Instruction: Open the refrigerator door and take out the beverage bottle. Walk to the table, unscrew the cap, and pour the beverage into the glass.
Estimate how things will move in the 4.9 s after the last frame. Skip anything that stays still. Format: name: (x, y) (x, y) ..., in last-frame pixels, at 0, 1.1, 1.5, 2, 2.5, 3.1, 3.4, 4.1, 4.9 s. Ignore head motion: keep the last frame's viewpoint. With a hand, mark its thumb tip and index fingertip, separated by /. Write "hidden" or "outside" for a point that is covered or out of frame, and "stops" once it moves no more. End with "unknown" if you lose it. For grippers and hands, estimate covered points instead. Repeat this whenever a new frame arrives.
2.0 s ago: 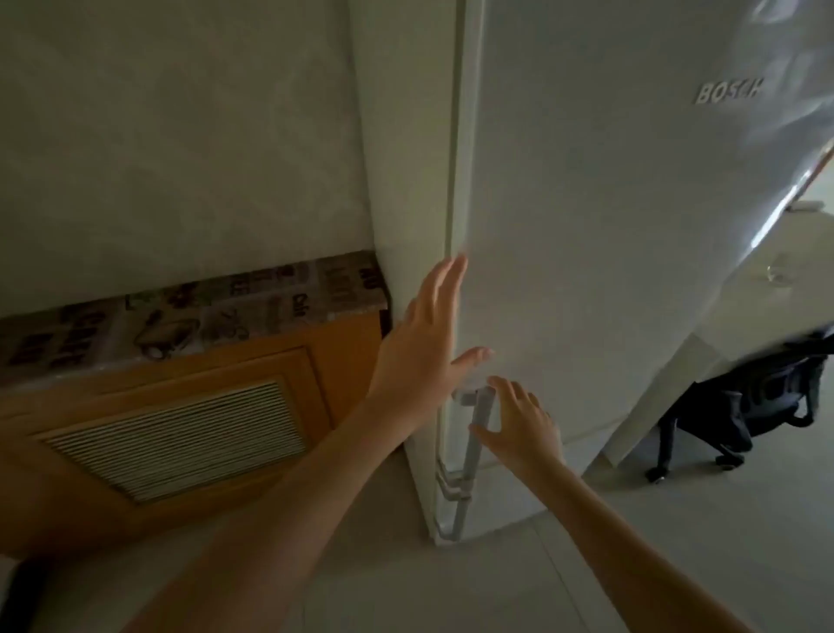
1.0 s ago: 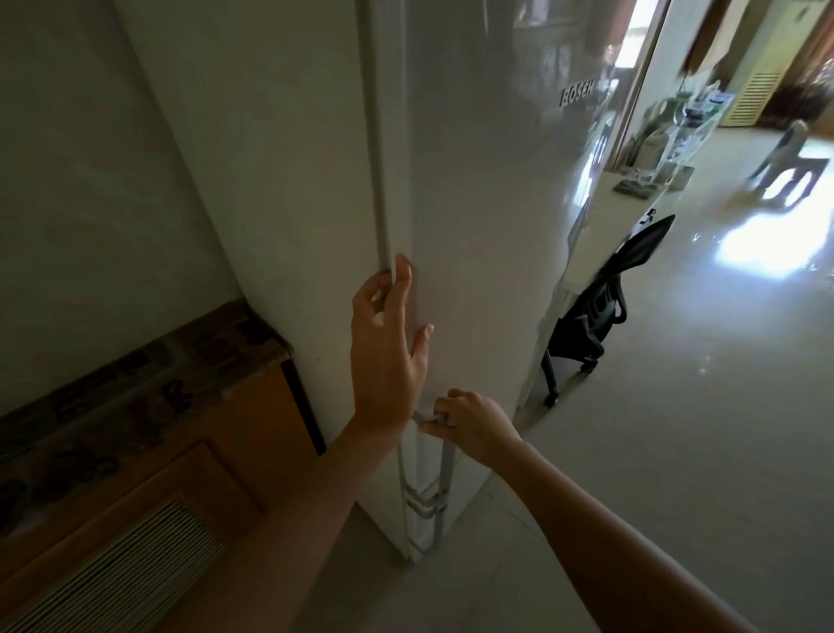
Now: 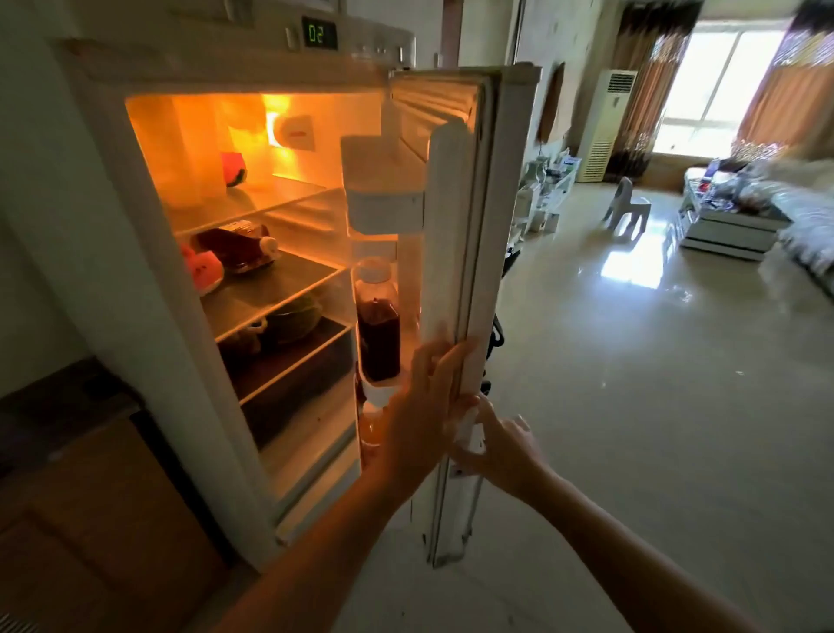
white upper refrigerator door: (446, 300) (483, 290) (400, 388) stops
clear bottle of dark red drink: (378, 326) (432, 318) (460, 333) (700, 450) outside (738, 292) (695, 261) (583, 219) (509, 205)
white bottle cap: (373, 270) (436, 265) (480, 270) (751, 380) outside (753, 254) (702, 231) (584, 200) (506, 187)
left hand: (479, 393)/(462, 337) (463, 341)/(416, 279) (498, 383)/(461, 285) (710, 503)/(659, 379) outside/(761, 376) (742, 323)/(704, 276) (698, 284)/(668, 251) (589, 236)/(568, 215) (517, 214)/(497, 200)
right hand: (444, 444)/(463, 385) (507, 404)/(542, 360) (524, 416)/(568, 362) (759, 529)/(777, 478) outside (823, 358)/(817, 339) (746, 308)/(737, 295) (613, 221)/(605, 227) (517, 182)/(501, 182)

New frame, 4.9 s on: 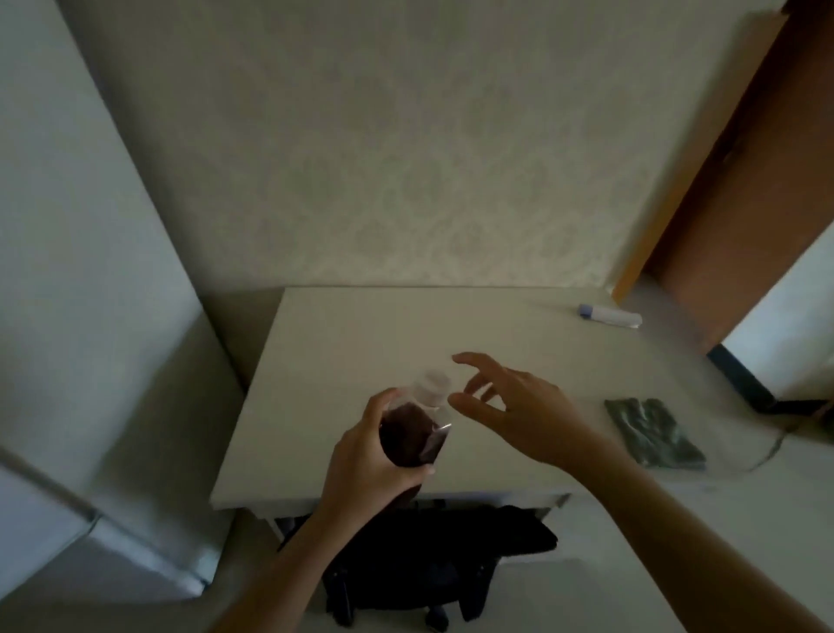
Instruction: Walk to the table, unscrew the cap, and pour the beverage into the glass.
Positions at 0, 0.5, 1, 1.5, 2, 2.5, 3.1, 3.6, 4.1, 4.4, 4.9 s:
clear bottle of dark red drink: (413, 435) (390, 349) (410, 319) (418, 322) (408, 326) (406, 340) (396, 373) (394, 381) (390, 378) (381, 388) (381, 375)
white bottle cap: (433, 384) (402, 304) (413, 276) (418, 283) (417, 278) (417, 291) (469, 383) (469, 407) hidden hidden hidden
left hand: (441, 474)/(410, 392) (416, 373)/(388, 314) (434, 337)/(403, 290) (442, 340)/(412, 291) (429, 347)/(402, 298) (426, 360)/(398, 312) (416, 395)/(392, 351) (409, 406)/(389, 358) (407, 403)/(385, 355) (398, 409)/(375, 365) (382, 395)/(381, 351)
right hand: (448, 397)/(444, 355) (387, 297)/(403, 295) (410, 281)/(395, 275) (405, 274)/(410, 275) (422, 302)/(390, 267) (417, 293)/(399, 279) (463, 395)/(468, 368) (469, 417)/(471, 385) (426, 412)/(428, 358) (423, 415)/(416, 371) (424, 394)/(419, 356)

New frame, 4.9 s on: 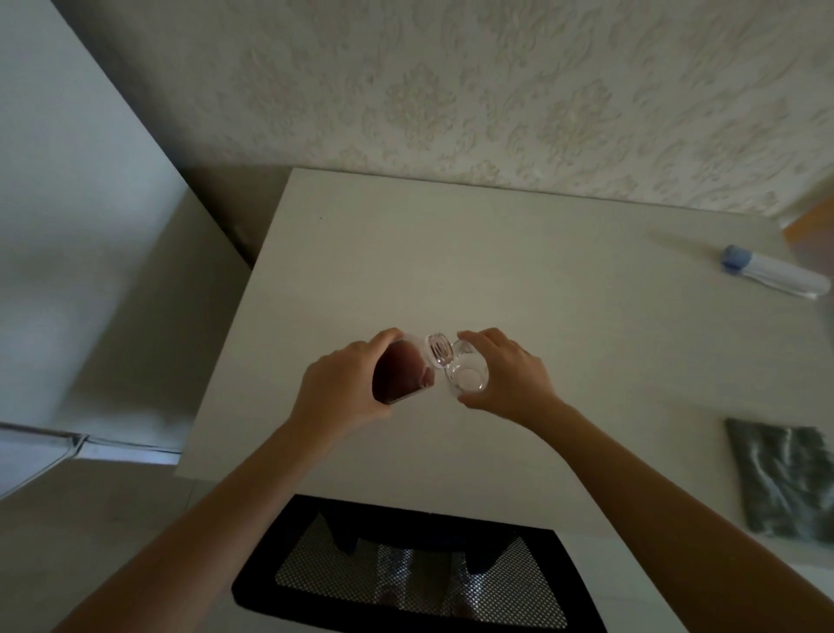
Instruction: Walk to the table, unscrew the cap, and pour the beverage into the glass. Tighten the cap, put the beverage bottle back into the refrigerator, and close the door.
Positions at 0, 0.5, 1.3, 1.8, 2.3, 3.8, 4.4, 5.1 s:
clear bottle of dark red drink: (395, 371) (405, 362) (410, 367) (411, 369) (413, 372) (380, 365) (399, 368) (408, 379)
small clear drinking glass: (467, 371) (467, 364) (472, 364) (473, 365) (475, 367) (478, 369) stops
left hand: (394, 401)/(400, 331) (392, 383)/(413, 316) (393, 392)/(417, 327) (392, 403)/(414, 337) (402, 405)/(419, 331) (399, 394)/(363, 333) (422, 400)/(390, 337) (430, 414)/(399, 347)
right hand: (458, 396)/(462, 333) (462, 391)/(459, 324) (464, 389)/(462, 323) (460, 390)/(463, 327) (461, 388)/(465, 329) (460, 388)/(481, 338) (497, 416)/(517, 350) (523, 412)/(519, 388)

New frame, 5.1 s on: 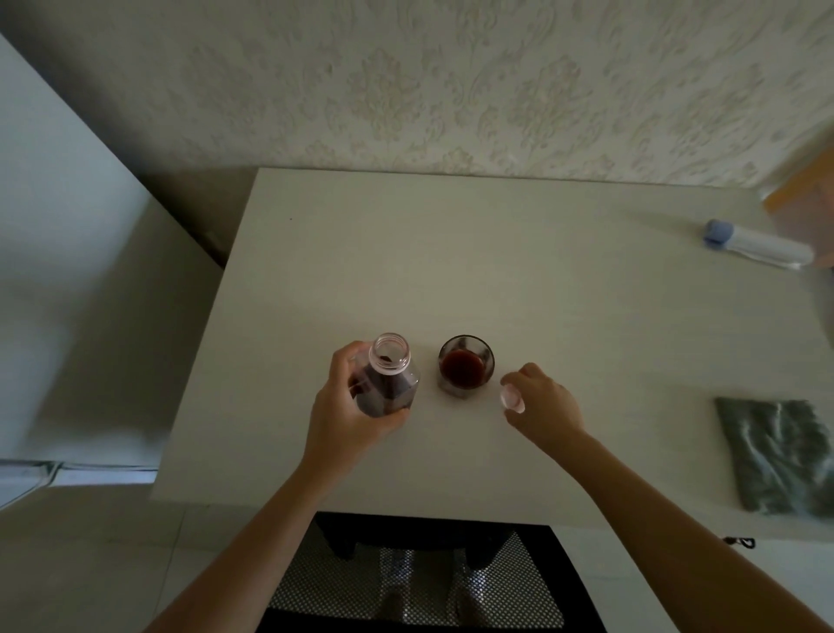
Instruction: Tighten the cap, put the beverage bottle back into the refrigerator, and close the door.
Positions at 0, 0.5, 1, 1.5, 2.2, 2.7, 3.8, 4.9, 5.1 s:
clear bottle of dark red drink: (383, 382) (410, 365) (435, 346) (458, 368) (459, 341) (453, 335) (383, 317) hidden hidden
white bottle cap: (512, 398) (494, 292) (482, 262) (525, 268) (531, 202) (486, 171) hidden hidden hidden
left hand: (408, 418)/(372, 350) (444, 408)/(408, 322) (480, 397)/(436, 262) (492, 421)/(475, 269) (522, 385)/(470, 223) (525, 379)/(446, 199) (447, 352)/(364, 203) unknown
right hand: (509, 406)/(503, 382) (474, 306)/(501, 286) (491, 291)/(466, 245) (550, 298)/(504, 265) (483, 222)/(496, 165) (446, 123)/(494, 196) (437, 131)/(453, 192) unknown

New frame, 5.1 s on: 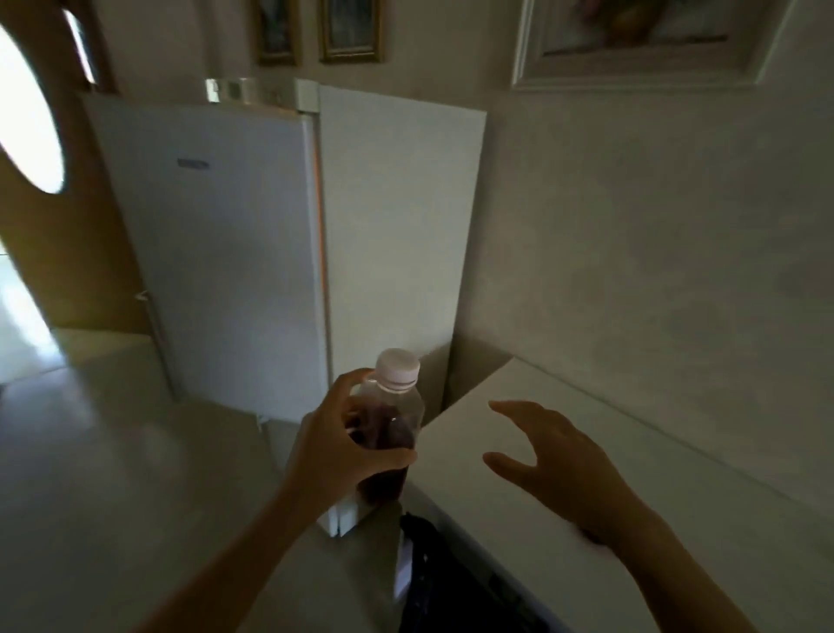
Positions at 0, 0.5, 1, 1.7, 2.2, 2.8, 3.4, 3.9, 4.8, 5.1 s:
white upper refrigerator door: (222, 268) (222, 268) (222, 268) (222, 268) (222, 268) (222, 268) (222, 268) (205, 267) (183, 257) (186, 249)
clear bottle of dark red drink: (387, 433) outside outside outside outside (93, 202) (163, 201) (193, 217) (189, 227) (161, 197)
white bottle cap: (397, 365) outside outside outside outside (92, 175) (169, 180) (201, 193) (194, 206) (165, 179)
left hand: (416, 466)/(382, 377) outside outside outside outside (78, 201)/(90, 180) (146, 203)/(172, 184) (177, 217)/(210, 202) (172, 220)/(210, 214) (153, 186)/(172, 176)
right hand: (480, 451)/(487, 390) (55, 483)/(95, 412) outside outside outside/(9, 211) (104, 198)/(126, 191) (137, 212)/(150, 206) (138, 210)/(154, 205) (138, 204)/(159, 205) (133, 204)/(149, 206)

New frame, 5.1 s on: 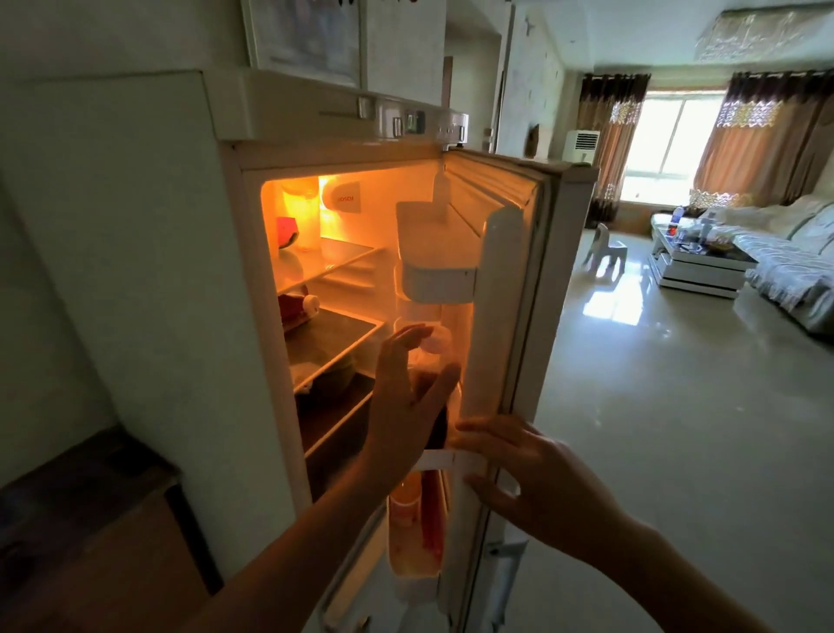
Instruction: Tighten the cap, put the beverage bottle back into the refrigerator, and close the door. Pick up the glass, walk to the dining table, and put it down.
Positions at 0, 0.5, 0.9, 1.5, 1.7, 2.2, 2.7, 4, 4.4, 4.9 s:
white upper refrigerator door: (495, 359) (478, 374) (441, 356) (389, 329) (381, 328) (368, 337) (368, 337) (368, 337) (368, 337) hidden
left hand: (456, 365)/(426, 327) (544, 397)/(494, 324) (446, 397)/(422, 343) (330, 399)/(303, 352) (310, 390)/(282, 348) (320, 399)/(283, 356) (593, 492)/(570, 459) (642, 323)/(638, 317) (595, 290)/(590, 287) (528, 275)/(526, 271)
right hand: (463, 475)/(447, 437) (518, 495)/(521, 449) (445, 545)/(442, 519) (356, 514)/(356, 519) (337, 508)/(339, 511) (358, 509)/(352, 481) (674, 551)/(662, 498) (680, 334)/(677, 320) (626, 284)/(618, 276) (561, 267)/(554, 258)

